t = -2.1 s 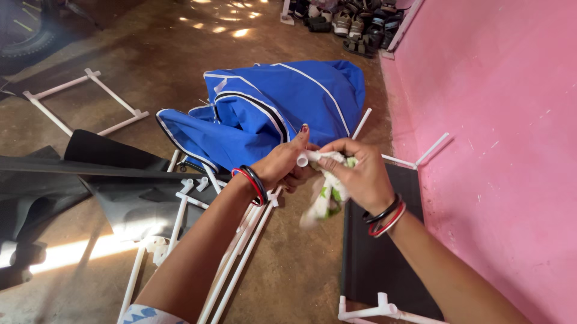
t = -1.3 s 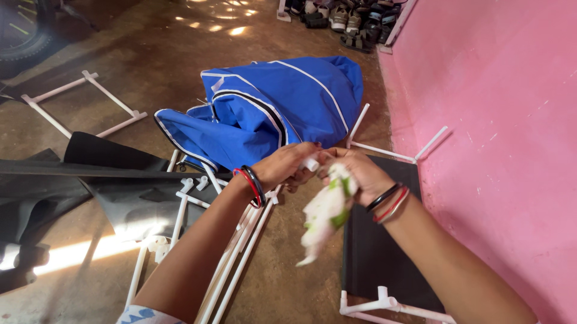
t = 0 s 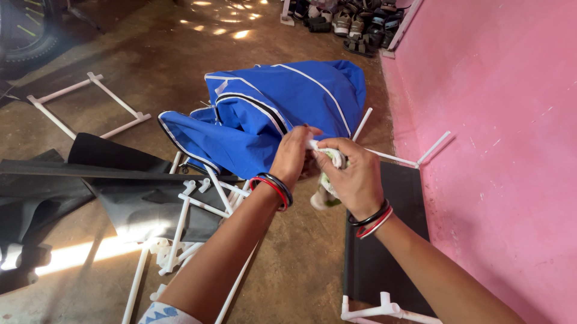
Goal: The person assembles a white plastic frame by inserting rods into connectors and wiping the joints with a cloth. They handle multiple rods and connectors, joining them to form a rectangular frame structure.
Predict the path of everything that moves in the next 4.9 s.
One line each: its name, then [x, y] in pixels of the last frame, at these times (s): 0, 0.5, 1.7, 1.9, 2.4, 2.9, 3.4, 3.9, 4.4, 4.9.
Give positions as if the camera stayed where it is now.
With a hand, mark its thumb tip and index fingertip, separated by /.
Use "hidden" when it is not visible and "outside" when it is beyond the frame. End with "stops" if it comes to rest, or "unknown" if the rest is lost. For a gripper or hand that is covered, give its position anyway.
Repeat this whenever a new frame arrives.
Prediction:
white cloth with green stars: [326, 178] [332, 168] [326, 210] [333, 202] [338, 207] [331, 179] [339, 182] [345, 213] [315, 175] [332, 145]
white plastic connector: [312, 145] [312, 151] [316, 153] [317, 155] [307, 144] [309, 151] [310, 161] hidden hidden hidden
left hand: [303, 127]/[320, 132] [308, 142]/[319, 153] [311, 133]/[318, 135] [310, 133]/[321, 148] [315, 156]/[311, 132] [316, 168]/[312, 140] [321, 177]/[320, 159] [309, 166]/[311, 131] [312, 137]/[325, 150] [313, 143]/[327, 165]
right hand: [316, 156]/[320, 148] [321, 165]/[320, 155] [322, 160]/[322, 161] [326, 161]/[329, 158] [339, 148]/[336, 148] [318, 162]/[322, 149] [333, 166]/[320, 154] [330, 161]/[325, 163] [314, 181]/[309, 158] [333, 151]/[346, 127]

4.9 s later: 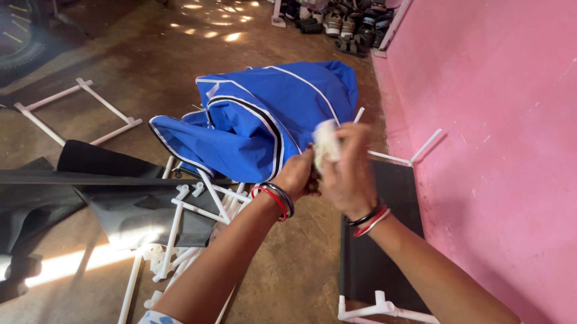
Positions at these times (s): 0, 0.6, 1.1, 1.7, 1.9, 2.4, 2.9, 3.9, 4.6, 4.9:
white cloth with green stars: [325, 146] [321, 191] [315, 178] [319, 164] [326, 171] [327, 184] [331, 182] [314, 156] [331, 216] [319, 158]
left hand: [308, 145]/[322, 166] [311, 149]/[310, 165] [312, 153]/[318, 166] [318, 155]/[323, 166] [321, 157]/[327, 163] [321, 152]/[324, 153] [314, 141]/[328, 161] [307, 144]/[305, 139] [305, 156]/[306, 142] [311, 154]/[311, 145]
right hand: [327, 152]/[339, 128] [326, 149]/[326, 153] [322, 161]/[328, 151] [330, 163]/[323, 137] [336, 156]/[326, 129] [338, 136]/[322, 144] [340, 139]/[325, 146] [319, 174]/[325, 151] [322, 160]/[309, 171] [320, 175]/[324, 155]

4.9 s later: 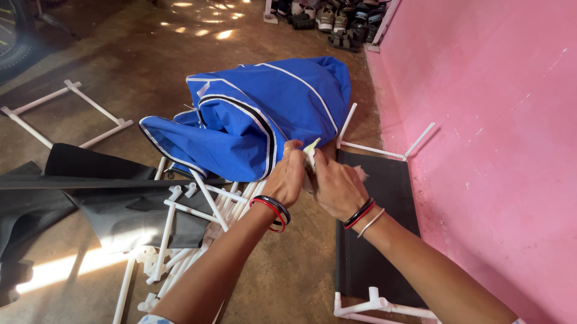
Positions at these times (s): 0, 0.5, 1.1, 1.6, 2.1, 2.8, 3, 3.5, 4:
white cloth with green stars: [311, 157] [339, 177] [321, 187] [330, 183] [336, 171] [336, 174] [338, 174] [332, 165] [344, 194]
white plastic connector: hidden [306, 153] [310, 144] [313, 136] [313, 139] [318, 142] [316, 138] [316, 150] [323, 156]
left hand: [302, 154]/[302, 144] [298, 145]/[313, 156] [306, 161]/[311, 137] [305, 141]/[316, 133] [314, 148]/[324, 142] [320, 152]/[328, 152] [316, 147]/[322, 151] [313, 153]/[324, 157] [317, 158]/[323, 168]
right hand: [312, 174]/[316, 154] [363, 132]/[337, 151] [325, 152]/[332, 141] [337, 142]/[327, 146] [326, 151]/[325, 136] [328, 152]/[330, 137] [327, 149]/[321, 135] [322, 161]/[324, 153] [327, 166]/[319, 149]

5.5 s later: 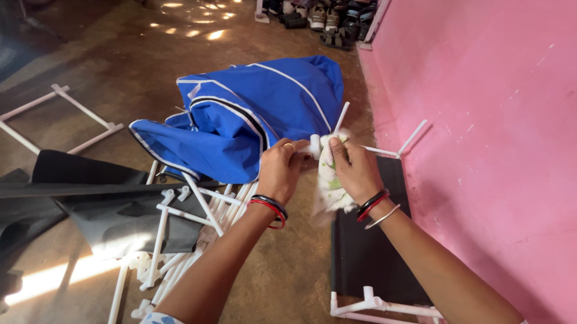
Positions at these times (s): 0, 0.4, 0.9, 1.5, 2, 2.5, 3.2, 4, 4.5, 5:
white cloth with green stars: [332, 176] [362, 171] [431, 131] [445, 151] [419, 156] [418, 160] [422, 142] stops
white plastic connector: [312, 147] [361, 119] [401, 97] [434, 78] [428, 101] [430, 105] [431, 109] [424, 108] stops
left hand: [301, 152]/[308, 140] [363, 154]/[370, 148] [403, 121]/[402, 123] [415, 80]/[424, 81] [415, 112]/[422, 117] [379, 125]/[382, 125] [378, 128]/[382, 128] [379, 130]/[382, 133] stops
right hand: [332, 143]/[340, 159] [376, 138]/[364, 141] [417, 137]/[424, 138] [475, 105]/[451, 123] [411, 122]/[405, 123] [423, 135]/[419, 133] [424, 119]/[423, 122] stops

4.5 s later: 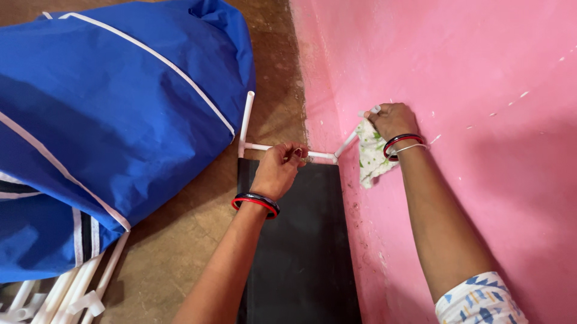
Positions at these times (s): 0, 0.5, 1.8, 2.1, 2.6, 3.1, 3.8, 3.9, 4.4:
white cloth with green stars: [372, 153] [367, 150] [374, 155] [367, 152] [373, 162] [364, 172] [219, 262] [159, 294] outside
white plastic connector: [371, 112] [373, 111] [372, 117] [372, 117] [379, 119] [371, 125] [379, 125] [381, 125] [388, 125]
left hand: [299, 151]/[305, 153] [302, 154]/[308, 154] [354, 132]/[363, 123] [364, 139]/[360, 124] [362, 148]/[356, 130] [360, 163]/[357, 147] [53, 279]/[66, 267] outside/[18, 296] [90, 302]/[101, 280]
right hand: [367, 116]/[374, 116] [369, 115]/[375, 116] [372, 125]/[374, 115] [376, 122]/[373, 116] [370, 125]/[390, 108] [364, 126]/[376, 119] [182, 196]/[197, 216] [121, 277]/[129, 255] [106, 301]/[97, 287]

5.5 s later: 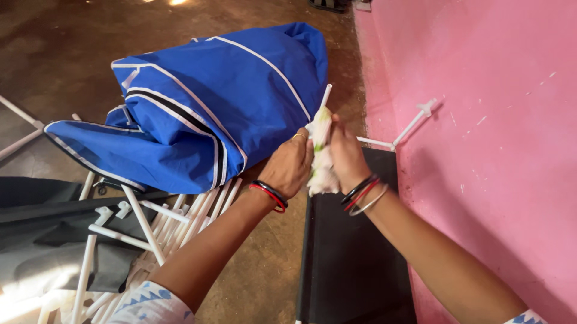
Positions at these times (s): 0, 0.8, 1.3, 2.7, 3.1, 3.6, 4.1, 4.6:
white cloth with green stars: [321, 155] [310, 155] [315, 155] [313, 163] [327, 205] [317, 212] [317, 190] [339, 173]
white plastic connector: [308, 131] hidden hidden hidden hidden hidden hidden [299, 166]
left hand: [309, 143]/[305, 139] [305, 152]/[309, 164] [308, 149]/[314, 166] [297, 145]/[314, 175] [314, 156]/[314, 159] [310, 157]/[310, 154] [305, 156]/[309, 167] [288, 155]/[312, 160]
right hand: [324, 131]/[325, 125] [319, 158]/[322, 149] [320, 155]/[324, 141] [318, 176]/[316, 160] [319, 151]/[315, 169] [322, 149]/[309, 162] [318, 162]/[318, 159] [341, 143]/[335, 154]

